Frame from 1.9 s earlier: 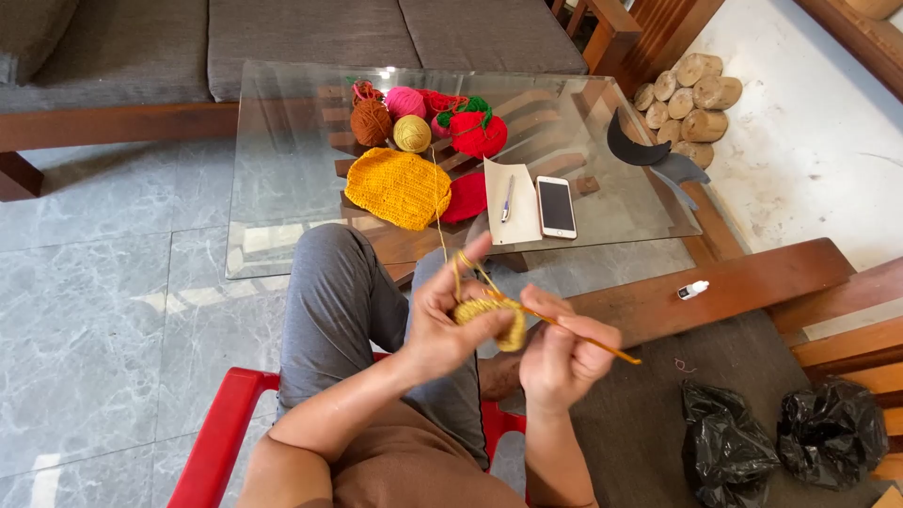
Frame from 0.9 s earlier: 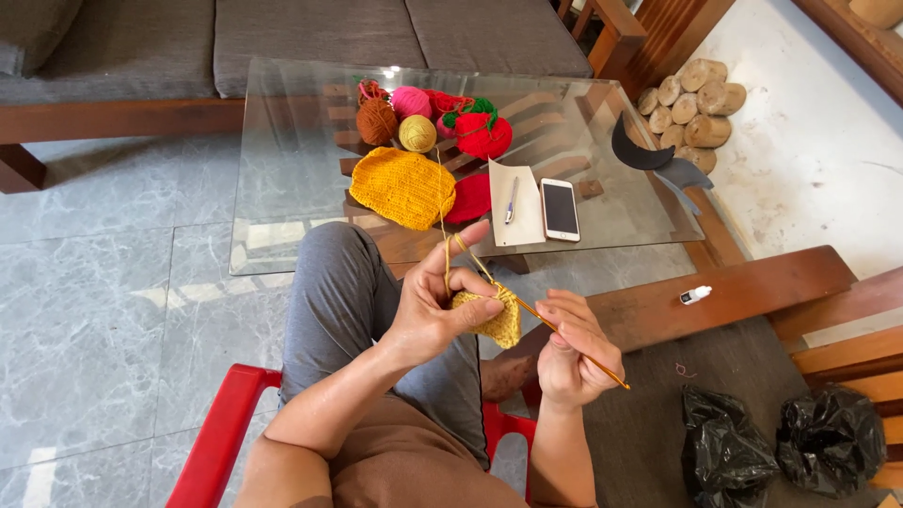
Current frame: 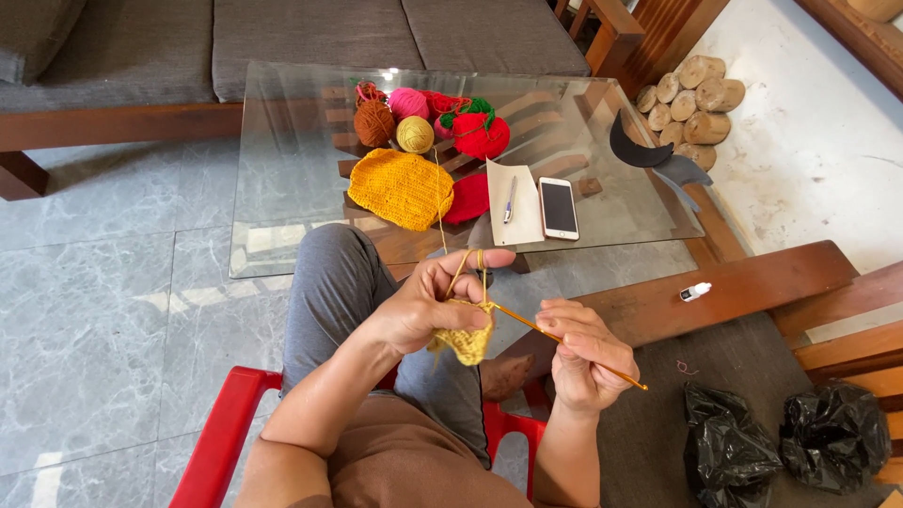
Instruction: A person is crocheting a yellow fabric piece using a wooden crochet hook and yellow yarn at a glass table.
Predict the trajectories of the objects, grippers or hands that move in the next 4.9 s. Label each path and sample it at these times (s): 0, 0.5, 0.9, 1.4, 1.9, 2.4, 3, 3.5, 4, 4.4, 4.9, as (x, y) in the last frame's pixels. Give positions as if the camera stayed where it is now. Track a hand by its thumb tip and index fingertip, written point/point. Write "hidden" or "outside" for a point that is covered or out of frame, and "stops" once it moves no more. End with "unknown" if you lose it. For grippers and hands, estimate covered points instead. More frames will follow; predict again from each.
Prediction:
wooden crochet hook: (567, 346) (553, 323) (531, 324) (573, 308) (573, 324) (548, 359) (557, 348) (561, 316) (578, 305) (591, 332) (625, 335)
small yellow crochet piece: (466, 333) (503, 315) (500, 318) (505, 325) (492, 322) (495, 312) (495, 316) (502, 322) (549, 337) (545, 330) (576, 364)
left hand: (489, 323)/(506, 257) (519, 310)/(490, 232) (525, 321)/(498, 240) (507, 322)/(508, 267) (502, 319)/(507, 271) (501, 297)/(502, 267) (499, 313)/(495, 252) (511, 317)/(512, 265) (473, 280)/(463, 317) (486, 262)/(493, 247) (424, 284)/(433, 292)
right hand: (567, 349)/(566, 344) (549, 326)/(545, 321) (520, 319)/(527, 338) (588, 311)/(584, 307) (581, 324)/(578, 321) (536, 344)/(542, 340) (557, 354)/(561, 346) (559, 308)/(561, 314) (590, 303)/(582, 303) (588, 328)/(592, 328) (629, 333)/(630, 332)

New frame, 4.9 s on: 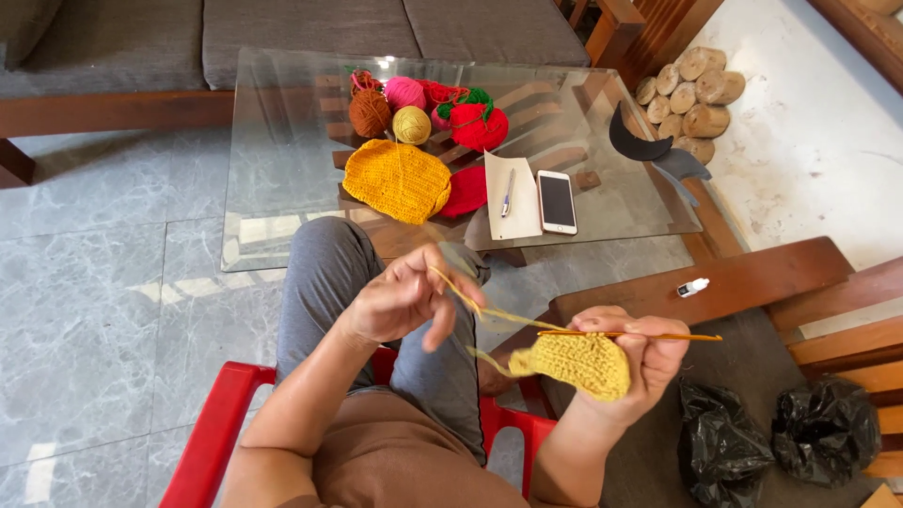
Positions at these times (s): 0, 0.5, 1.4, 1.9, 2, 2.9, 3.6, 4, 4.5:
wooden crochet hook: (628, 334) (632, 354) (613, 344) (576, 325) (581, 323) (558, 318) (545, 331) (562, 323) (586, 325)
small yellow crochet piece: (578, 363) (570, 383) (577, 384) (552, 365) (555, 365) (508, 323) (507, 318) (519, 314) (509, 317)
left hand: (424, 282)/(433, 289) (374, 203)/(359, 214) (489, 332)/(482, 200) (475, 323)/(500, 232) (498, 295)/(467, 288) (526, 322)/(522, 251) (516, 300)/(514, 250) (516, 302)/(494, 211) (512, 304)/(495, 218)
right hand: (633, 332)/(633, 331) (632, 349)/(633, 351) (617, 343)/(615, 343) (587, 316)/(583, 319) (594, 317)/(589, 317) (562, 313)/(567, 317) (546, 323)/(556, 327) (555, 323)/(568, 320) (585, 320)/(596, 318)

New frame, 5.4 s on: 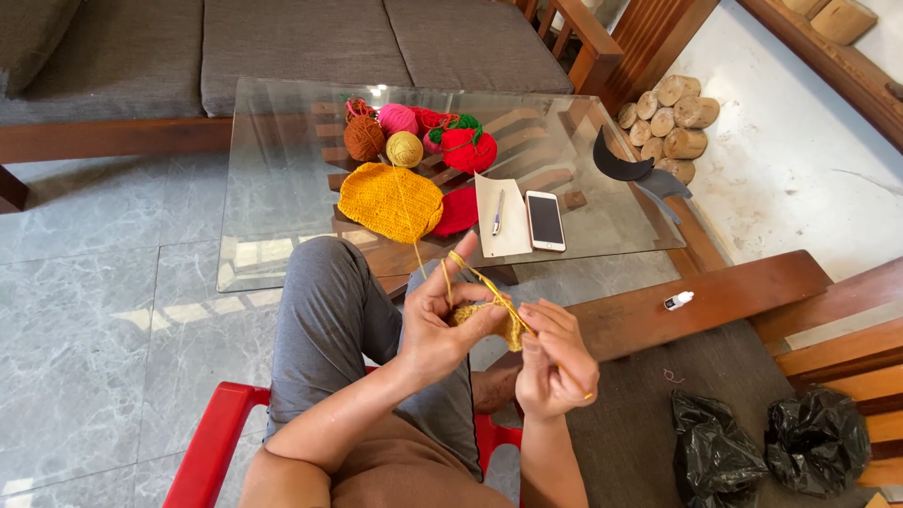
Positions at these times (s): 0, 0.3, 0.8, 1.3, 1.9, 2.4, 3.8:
wooden crochet hook: (532, 336) (519, 326) (552, 351) (562, 359) (559, 362) (548, 362) (570, 318)
small yellow crochet piece: (494, 322) (494, 337) (489, 332) (474, 335) (465, 339) (452, 343) (493, 332)
left hand: (502, 309)/(472, 236) (506, 324)/(485, 243) (491, 309)/(482, 247) (486, 314)/(491, 261) (487, 332)/(501, 265) (472, 331)/(507, 281) (508, 325)/(505, 270)
right hand: (531, 336)/(524, 340) (523, 340)/(530, 343) (550, 355)/(566, 355) (562, 362)/(573, 355) (556, 367)/(564, 362) (549, 367)/(563, 367) (579, 320)/(583, 317)

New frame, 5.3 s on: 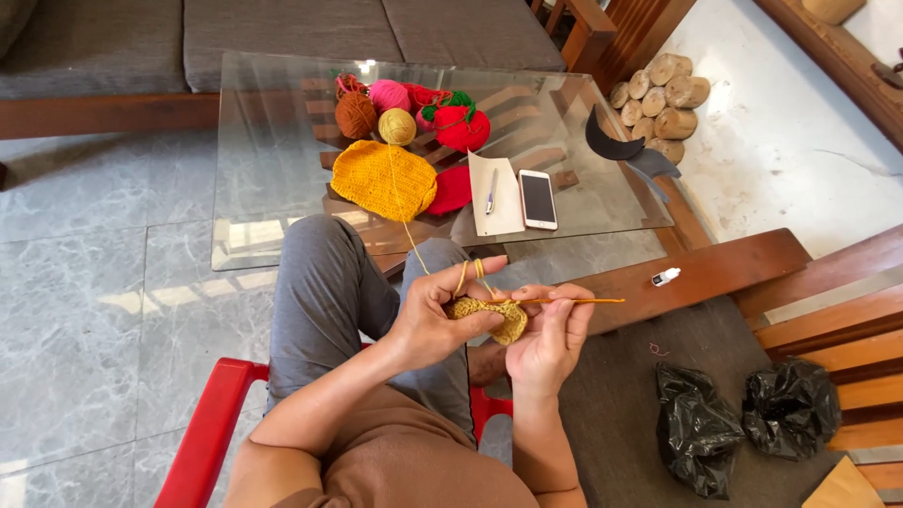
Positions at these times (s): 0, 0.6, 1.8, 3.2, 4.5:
wooden crochet hook: (555, 301) (555, 323) (552, 324) (554, 316) (524, 334)
small yellow crochet piece: (495, 317) (479, 322) (478, 316) (519, 344) (489, 321)
left hand: (503, 323)/(499, 261) (487, 315)/(495, 267) (487, 307)/(490, 265) (493, 346)/(467, 199) (520, 324)/(469, 222)
right hand: (572, 302)/(560, 299) (559, 322)/(553, 317) (569, 328)/(561, 321) (561, 315)/(554, 319) (516, 333)/(525, 339)

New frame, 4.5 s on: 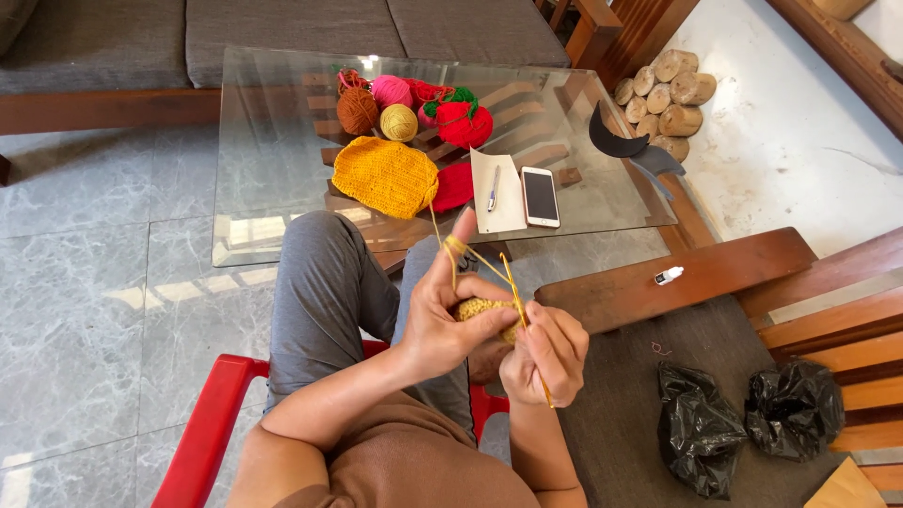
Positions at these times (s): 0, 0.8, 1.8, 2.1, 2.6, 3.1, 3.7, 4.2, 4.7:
wooden crochet hook: (526, 329) (570, 333) (556, 337) (565, 346) (555, 349) (552, 317) (551, 318) (565, 311) (562, 318)
small yellow crochet piece: (491, 316) (481, 316) (483, 317) (475, 324) (456, 329) (495, 314) (515, 321) (497, 323) (487, 324)
left hand: (522, 319)/(472, 217) (495, 305)/(481, 224) (483, 298)/(476, 234) (482, 302)/(492, 250) (477, 313)/(498, 257) (503, 306)/(492, 244) (521, 316)/(517, 251) (499, 322)/(509, 275) (488, 320)/(506, 281)
right hand: (518, 328)/(527, 335) (574, 334)/(572, 327) (558, 340)/(557, 333) (561, 347)/(573, 342) (553, 351)/(556, 342) (554, 318)/(554, 315) (554, 329)/(563, 330) (577, 311)/(570, 305) (570, 318)/(563, 313)

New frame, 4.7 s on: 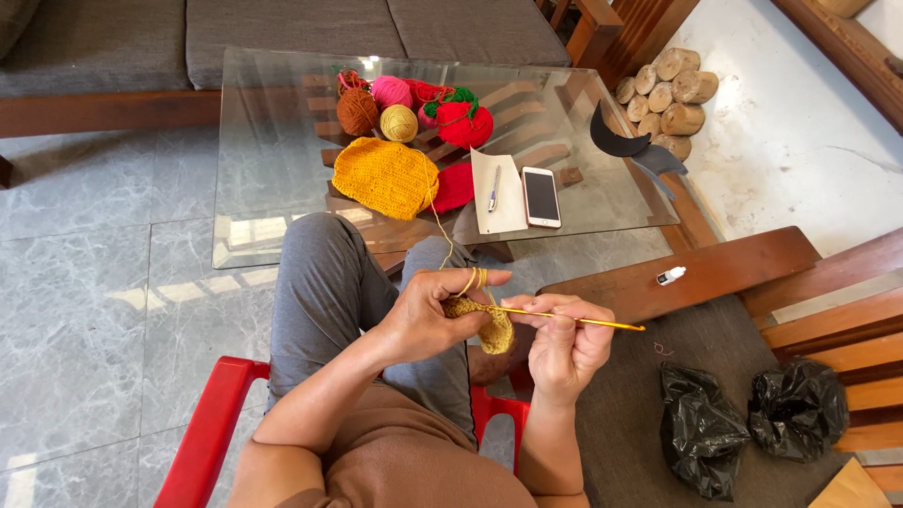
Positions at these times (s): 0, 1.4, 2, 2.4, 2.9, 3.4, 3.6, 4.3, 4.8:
wooden crochet hook: (562, 317) (524, 340) (544, 348) (536, 311) (558, 322) (567, 317) (558, 314) (532, 314) (575, 341)
small yellow crochet piece: (487, 323) (493, 306) (479, 305) (499, 323) (521, 339) (529, 345) (511, 329) (501, 317) (494, 319)
left hand: (487, 320)/(505, 280) (508, 309)/(499, 247) (488, 292)/(488, 269) (509, 313)/(506, 287) (475, 285)/(486, 218) (444, 288)/(511, 254) (527, 326)/(502, 220) (523, 327)/(501, 243) (502, 313)/(495, 245)
right hand: (570, 318)/(563, 312) (515, 339)/(524, 336) (541, 349)/(546, 342) (534, 309)/(534, 310) (570, 323)/(564, 319) (577, 316)/(568, 315) (565, 314)/(565, 314) (518, 327)/(530, 337) (575, 342)/(571, 336)

